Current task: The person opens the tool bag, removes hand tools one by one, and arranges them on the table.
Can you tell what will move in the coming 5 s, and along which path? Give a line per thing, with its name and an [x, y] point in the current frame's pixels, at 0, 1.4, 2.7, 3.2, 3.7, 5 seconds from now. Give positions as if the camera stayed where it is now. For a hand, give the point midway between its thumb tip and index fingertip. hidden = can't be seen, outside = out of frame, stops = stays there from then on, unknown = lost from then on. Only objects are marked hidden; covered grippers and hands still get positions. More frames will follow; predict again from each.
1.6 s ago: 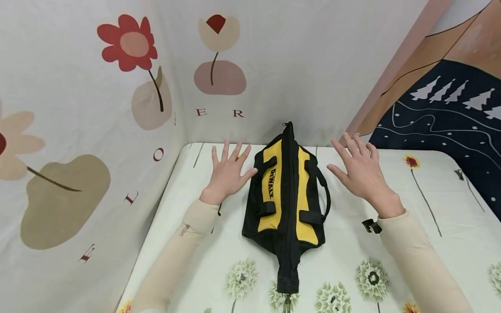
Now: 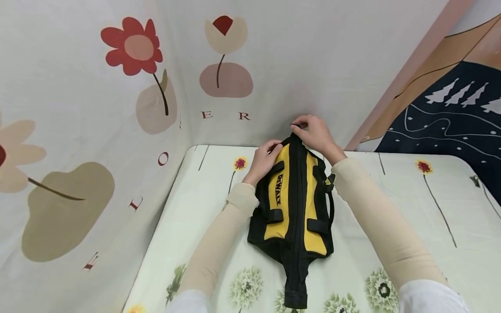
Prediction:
right hand: [286, 126] [294, 122] [294, 165] [296, 187] [296, 217] [317, 218]

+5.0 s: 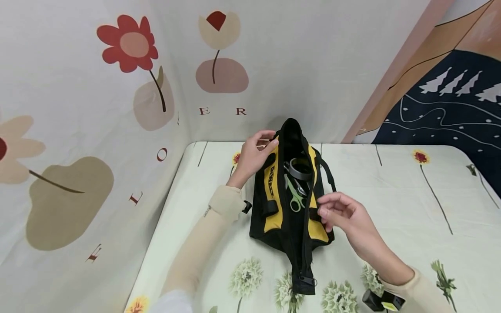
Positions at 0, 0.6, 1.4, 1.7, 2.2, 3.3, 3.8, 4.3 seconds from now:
left hand: [270, 137] [280, 153] [251, 172] [247, 172] stops
right hand: [312, 209] [300, 200] [331, 204] [339, 204] [348, 199] [292, 159] [281, 164] [286, 170]

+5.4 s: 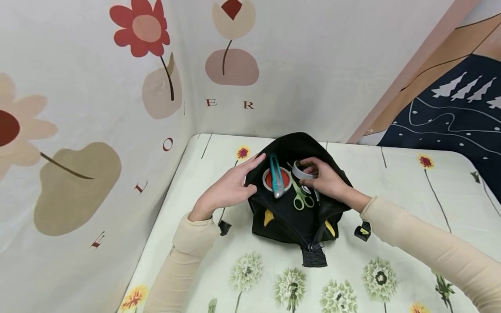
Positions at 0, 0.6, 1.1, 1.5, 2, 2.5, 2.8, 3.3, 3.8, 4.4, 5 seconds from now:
white tape roll with yellow core: [304, 170] [307, 169] [298, 168] [299, 168] [300, 171] [307, 166] [308, 165] [318, 160] [333, 161] [356, 160] [380, 165]
right hand: [294, 172] [298, 172] [294, 175] [296, 174] [299, 177] [307, 174] [309, 177] [315, 179] [331, 176] [351, 168] [373, 172]

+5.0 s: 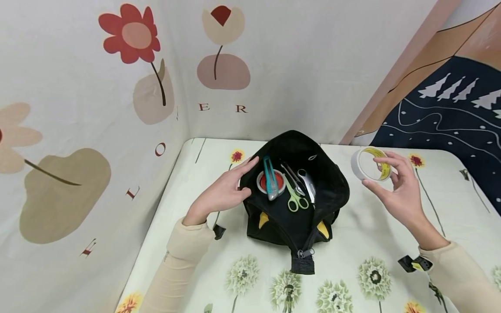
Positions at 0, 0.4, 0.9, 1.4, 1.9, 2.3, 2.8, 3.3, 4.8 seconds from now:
white tape roll with yellow core: [370, 164] [369, 174] [364, 182] [360, 191] [357, 196] [355, 196] stops
right hand: [364, 172] [362, 178] [355, 186] [348, 192] [344, 198] [342, 199] [350, 190] [358, 180] [336, 156]

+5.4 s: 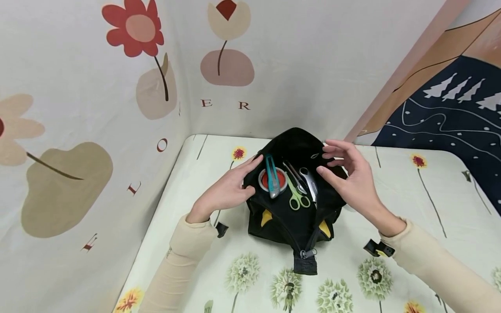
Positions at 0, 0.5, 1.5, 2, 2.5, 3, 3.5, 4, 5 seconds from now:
silver metal utility knife: [311, 185] [311, 185] [311, 185] [311, 185] [311, 188] [308, 187] [309, 187] [306, 193] [303, 195]
right hand: [316, 156] [299, 161] [293, 170] [295, 172] [297, 176] [297, 176] [296, 177] [295, 178] [292, 180]

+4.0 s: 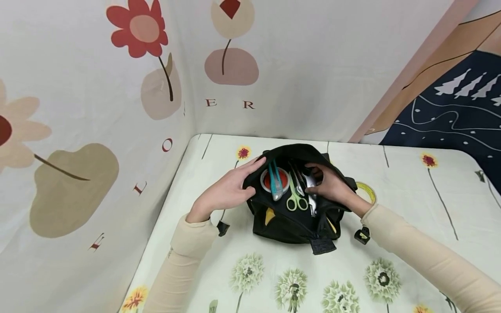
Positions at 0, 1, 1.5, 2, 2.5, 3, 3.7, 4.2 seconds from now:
silver metal utility knife: [312, 193] [308, 196] [310, 188] [308, 187] [308, 183] [309, 179] [316, 175] [324, 169]
right hand: [300, 178] [297, 180] [298, 181] [296, 181] [297, 177] [300, 170] [308, 160] [316, 153]

